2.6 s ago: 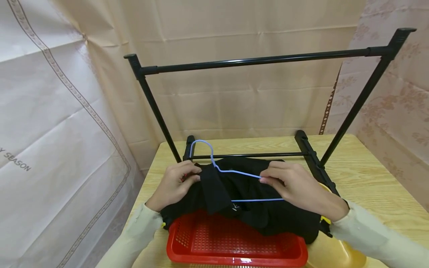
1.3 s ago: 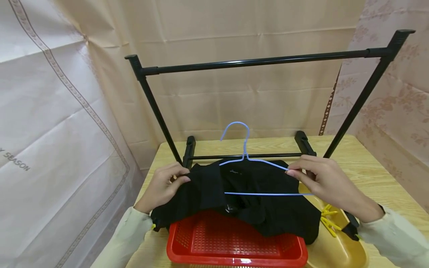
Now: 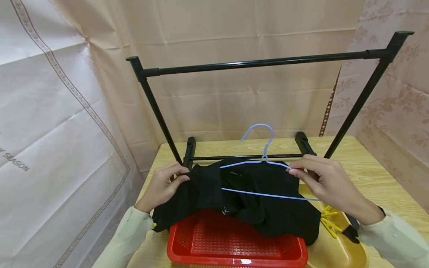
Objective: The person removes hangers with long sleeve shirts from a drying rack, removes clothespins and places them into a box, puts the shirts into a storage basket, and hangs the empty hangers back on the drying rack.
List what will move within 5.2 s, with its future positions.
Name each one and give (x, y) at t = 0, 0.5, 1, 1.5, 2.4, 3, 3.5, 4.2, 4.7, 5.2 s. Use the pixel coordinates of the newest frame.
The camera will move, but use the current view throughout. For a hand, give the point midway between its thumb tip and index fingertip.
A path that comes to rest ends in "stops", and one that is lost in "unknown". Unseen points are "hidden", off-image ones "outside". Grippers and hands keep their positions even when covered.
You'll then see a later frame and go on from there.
blue wire hanger: (264, 171) (267, 171) (276, 171) (283, 169) (290, 167) stops
left hand: (191, 177) (190, 176) (186, 177) (186, 179) (192, 204) (189, 190) (168, 144) (156, 123) (161, 116) (163, 117)
right hand: (292, 174) (295, 174) (303, 173) (312, 171) (317, 172) stops

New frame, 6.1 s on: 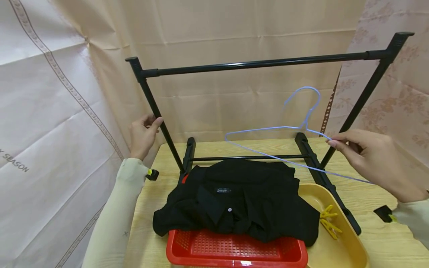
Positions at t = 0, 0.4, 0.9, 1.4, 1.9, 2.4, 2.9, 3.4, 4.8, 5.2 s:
blue wire hanger: (300, 140) (315, 117) (329, 97) (339, 92) (344, 95) (343, 102) (340, 106) (337, 107) (324, 107) (324, 107)
left hand: (162, 117) (162, 117) (162, 117) (162, 118) (162, 117) (162, 117) (162, 117) (162, 117) (162, 120) (165, 135)
right hand: (332, 143) (346, 118) (367, 95) (374, 91) (376, 94) (375, 101) (371, 106) (370, 108) (333, 133) (325, 146)

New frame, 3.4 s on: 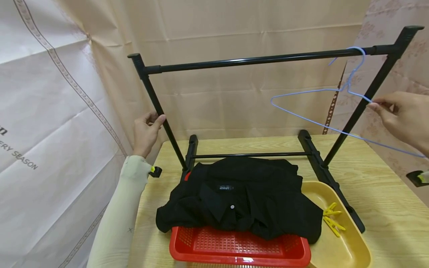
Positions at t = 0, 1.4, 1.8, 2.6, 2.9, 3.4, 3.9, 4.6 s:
blue wire hanger: (343, 104) (330, 104) stops
left hand: (165, 115) (165, 117) (167, 132) (185, 162) (187, 168) (189, 176) (187, 179) (182, 189)
right hand: (376, 105) (338, 131) (330, 144) (317, 163) (313, 168) (305, 179) (299, 184) (297, 188)

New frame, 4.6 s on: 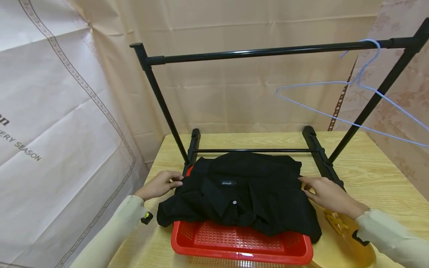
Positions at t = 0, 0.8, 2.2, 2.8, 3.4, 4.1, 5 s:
left hand: (184, 184) (184, 174) (220, 202) (214, 189) (200, 158) (199, 164) (203, 161)
right hand: (301, 186) (295, 189) (254, 208) (272, 179) (302, 163) (302, 169) (297, 166)

